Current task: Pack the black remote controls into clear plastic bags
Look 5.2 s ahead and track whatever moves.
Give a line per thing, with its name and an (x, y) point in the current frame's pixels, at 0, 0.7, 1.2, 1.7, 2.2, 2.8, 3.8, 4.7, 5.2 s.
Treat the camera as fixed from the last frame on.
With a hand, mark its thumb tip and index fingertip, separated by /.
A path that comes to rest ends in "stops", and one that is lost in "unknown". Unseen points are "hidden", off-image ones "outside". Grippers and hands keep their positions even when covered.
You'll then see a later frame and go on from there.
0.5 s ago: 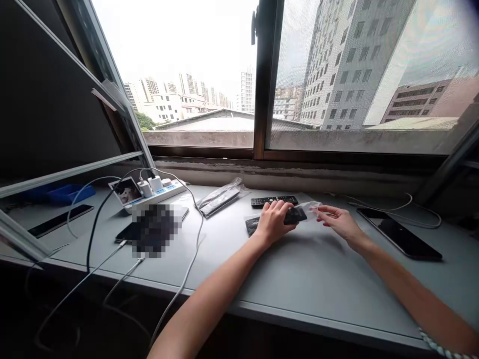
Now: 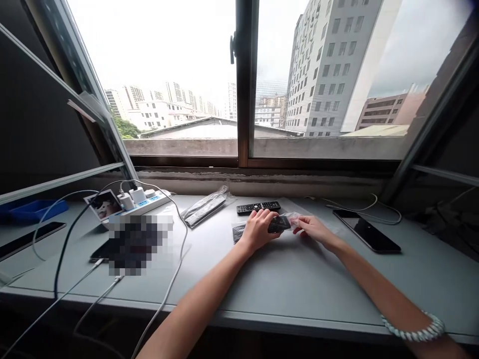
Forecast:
black remote control: (261, 228) (260, 223) (258, 226) (257, 220) (264, 211) (294, 210) (261, 220) (264, 217) (262, 221)
clear plastic bag: (267, 226) (266, 222) (264, 224) (264, 220) (256, 211) (252, 208) (243, 208) (248, 211) (254, 214)
left hand: (280, 231)/(278, 219) (277, 226)/(276, 216) (277, 230)/(277, 218) (265, 226)/(269, 212) (253, 218)/(255, 208) (250, 207)/(251, 207) (240, 214)/(243, 209) (250, 213)/(247, 211) (256, 215)/(259, 211)
right hand: (291, 219)/(288, 227) (287, 220)/(285, 226) (286, 222)/(286, 228) (284, 221)/(283, 226) (293, 212)/(290, 214) (323, 205)/(318, 205) (285, 223)/(286, 211) (279, 218)/(281, 205) (274, 204)/(273, 191)

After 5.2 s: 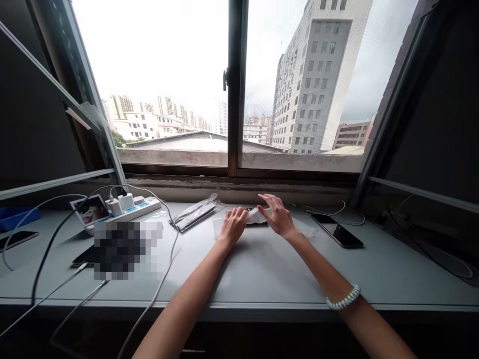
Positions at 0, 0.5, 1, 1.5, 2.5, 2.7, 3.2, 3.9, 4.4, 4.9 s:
clear plastic bag: (242, 217) (253, 209) (278, 200) (290, 214) (283, 216) stops
left hand: (244, 219)/(246, 215) (232, 213)/(237, 208) (243, 209)/(242, 204) (248, 223)/(243, 214) (250, 216)/(249, 207) (252, 216)/(250, 207) (254, 216)/(252, 208) (250, 215)/(246, 205) stops
right hand: (259, 206)/(259, 196) (273, 207)/(277, 210) (287, 200)/(287, 202) (297, 210)/(297, 213) (279, 219)/(278, 214) (277, 221)/(278, 215) (288, 220)/(281, 216) (285, 218)/(282, 219) (285, 217)/(282, 217) (288, 215)/(286, 212)

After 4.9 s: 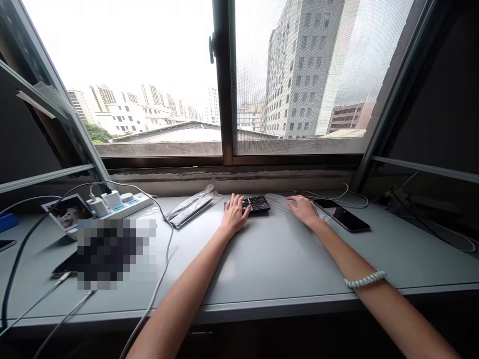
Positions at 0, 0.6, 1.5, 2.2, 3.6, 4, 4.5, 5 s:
right hand: (289, 204)/(287, 200) (286, 208)/(285, 207) (282, 203)/(280, 200) (271, 215)/(265, 207) (281, 203)/(276, 202) (280, 205)/(275, 203) (279, 206)/(273, 205) (277, 208)/(272, 208)

